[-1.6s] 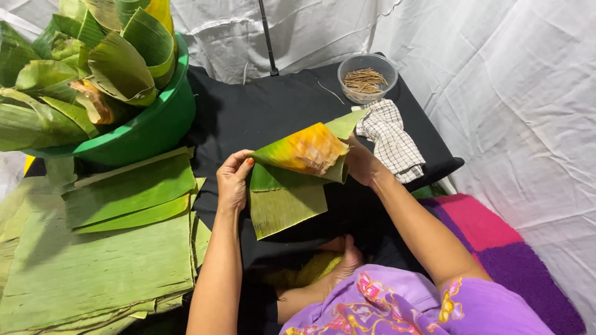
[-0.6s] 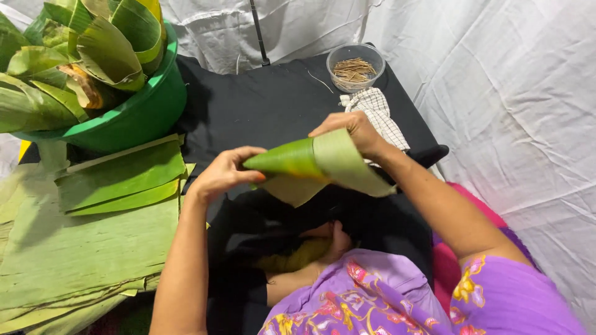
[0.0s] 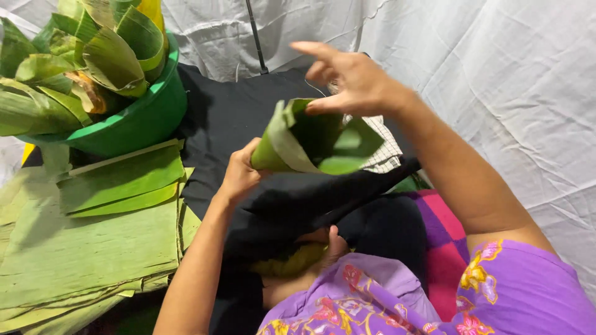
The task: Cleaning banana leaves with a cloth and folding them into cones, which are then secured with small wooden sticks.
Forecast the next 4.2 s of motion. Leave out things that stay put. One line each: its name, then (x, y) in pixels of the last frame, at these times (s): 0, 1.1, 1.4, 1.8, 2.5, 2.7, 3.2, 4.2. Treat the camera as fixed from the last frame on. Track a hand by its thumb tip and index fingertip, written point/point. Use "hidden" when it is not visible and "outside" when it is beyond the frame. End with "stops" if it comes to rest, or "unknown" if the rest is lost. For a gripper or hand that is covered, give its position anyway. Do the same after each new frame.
banana leaf cone with yellow-brown patch: (300, 141) (296, 131) (301, 140) (270, 112) (302, 127) (295, 138) (292, 154) (281, 152)
left hand: (267, 174)/(272, 151) (296, 180)/(286, 163) (313, 196)/(303, 188) (270, 156)/(261, 154) (291, 151)/(264, 122) (293, 154)/(270, 122) (284, 160)/(286, 116) (277, 152)/(259, 98)
right hand: (312, 114)/(296, 46) (298, 100)/(292, 88) (294, 102)/(280, 85) (327, 117)/(326, 91) (298, 162)/(296, 131) (299, 174)/(289, 144) (283, 186)/(287, 133) (293, 186)/(293, 169)

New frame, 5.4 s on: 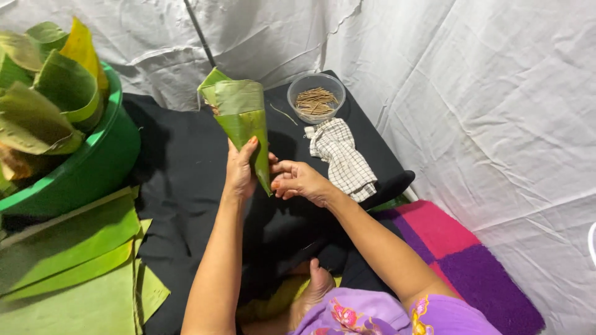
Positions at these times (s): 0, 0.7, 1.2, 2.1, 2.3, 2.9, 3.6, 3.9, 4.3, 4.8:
banana leaf cone with yellow-brown patch: (244, 126) (262, 89) (266, 99) (265, 99) (265, 98) (264, 95) (262, 81) (268, 83) (261, 88) (260, 86)
small wooden stick: hidden hidden hidden hidden hidden (310, 85) (279, 101) (279, 102) (283, 96) (274, 102)
left hand: (255, 137)/(246, 132) (271, 103)/(251, 94) (265, 111)/(261, 105) (265, 109)/(260, 104) (264, 109)/(260, 103) (264, 106)/(259, 100) (268, 102)/(247, 91) (268, 105)/(251, 92) (261, 105)/(253, 98) (263, 105)/(247, 96)
right hand: (272, 186)/(268, 172) (278, 147)/(280, 147) (314, 105)/(307, 102) (313, 107)/(310, 108) (313, 107)/(312, 108) (312, 85)/(309, 84) (284, 107)/(284, 104) (284, 108)/(284, 106) (284, 98)/(280, 85) (278, 106)/(277, 102)

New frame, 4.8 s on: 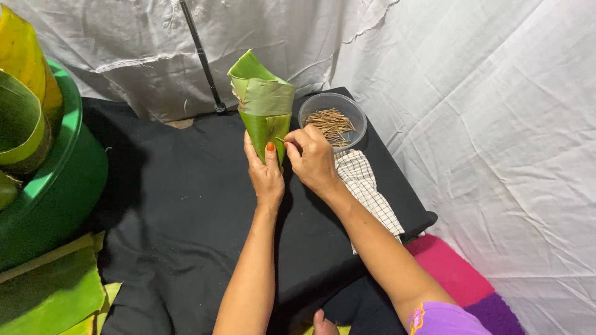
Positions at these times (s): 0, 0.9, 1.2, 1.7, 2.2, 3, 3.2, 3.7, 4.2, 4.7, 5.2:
banana leaf cone with yellow-brown patch: (265, 117) (277, 118) (280, 124) (288, 123) (285, 122) (257, 122) (241, 140) (212, 203) (174, 234) (185, 269) (250, 259)
small wooden stick: (281, 140) (285, 143) (284, 150) (286, 144) (287, 144) (268, 160) (261, 165) (227, 208) (210, 249) hidden hidden
left hand: (268, 143)/(247, 127) (271, 144)/(266, 127) (270, 141)/(281, 140) (277, 142)/(282, 133) (277, 141)/(284, 143) (286, 152)/(274, 129) (242, 152)/(225, 131) (183, 205)/(178, 200) (155, 249)/(144, 234) (209, 293)/(151, 240) (243, 325)/(207, 247)
right hand: (286, 145)/(286, 142) (287, 144)/(287, 142) (284, 150)/(286, 149) (284, 146)/(286, 142) (289, 148)/(294, 140) (290, 197)/(287, 177) (305, 202)/(302, 187) (315, 215)/(315, 205) (281, 246)/(279, 231) (260, 249)/(245, 241) (278, 227)/(267, 214)

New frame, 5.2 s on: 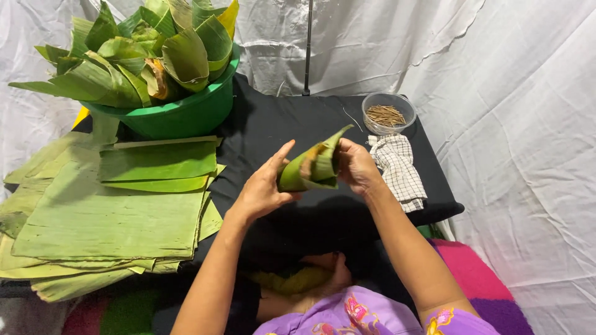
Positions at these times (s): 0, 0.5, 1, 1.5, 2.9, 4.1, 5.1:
banana leaf cone with yellow-brown patch: (312, 166) (309, 152) (284, 163) (249, 159) (208, 74) (167, 49) (136, 60)
left hand: (299, 204)/(292, 141) (261, 179)/(264, 148) (229, 189)/(231, 168) (190, 184)/(190, 168) (157, 92)/(158, 81) (148, 78)/(153, 77) (151, 198)/(142, 185)
right hand: (332, 154)/(327, 144) (358, 137)/(335, 144) (336, 137)/(324, 130) (301, 146)/(298, 135) (266, 87)/(266, 74) (203, 62)/(208, 50) (182, 199)/(176, 181)

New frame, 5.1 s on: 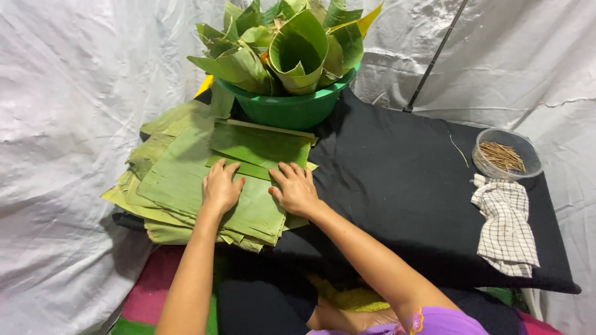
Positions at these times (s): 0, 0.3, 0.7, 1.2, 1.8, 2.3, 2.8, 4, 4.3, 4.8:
flat rectangular banana leaf: (214, 191) (214, 191) (214, 191) (203, 193) (200, 207) (207, 215) (256, 212) (411, 202) stops
left hand: (243, 180)/(239, 166) (227, 202)/(208, 183) (209, 207)/(178, 193) (189, 219)/(170, 209) (182, 250)/(171, 241) (185, 247)/(171, 244) (189, 233)/(174, 225) (346, 217)/(347, 210) stops
right hand: (271, 190)/(270, 171) (267, 200)/(263, 182) (246, 228)/(244, 212) (256, 213)/(250, 200) (272, 211)/(278, 187) (284, 207)/(285, 198) (322, 190)/(329, 178) (464, 199)/(471, 180) (417, 209)/(424, 193) (417, 209)/(426, 191)

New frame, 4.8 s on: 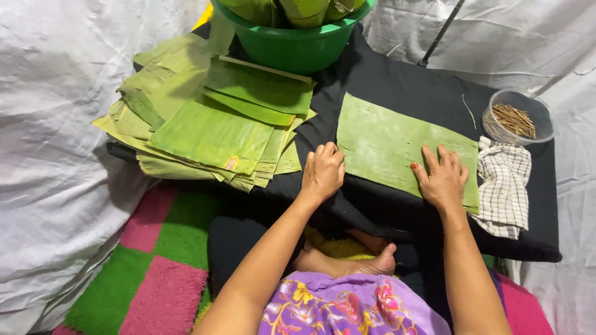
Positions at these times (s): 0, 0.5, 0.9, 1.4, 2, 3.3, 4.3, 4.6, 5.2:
flat rectangular banana leaf: (406, 152) (406, 152) (415, 153) (413, 161) (428, 158) (428, 158) (479, 84) (443, 97) (407, 142)
white checkered cloth: (504, 187) (504, 187) (504, 187) (512, 184) (392, 142) (491, 178) (548, 208) (548, 208) (491, 195)
left hand: (343, 165)/(341, 161) (346, 166)/(350, 154) (344, 171)/(350, 161) (357, 169)/(365, 143) (363, 176)/(356, 144) (359, 174)/(368, 165) (383, 150)/(354, 101) (362, 133)/(353, 127) (342, 139)/(350, 113)
right hand: (412, 165)/(425, 149) (383, 174)/(388, 155) (382, 178)/(379, 165) (526, 169)/(528, 154) (356, 141)/(352, 126) (519, 179)/(502, 162) (558, 92)/(547, 85) (549, 118)/(547, 101) (489, 186)/(488, 164)

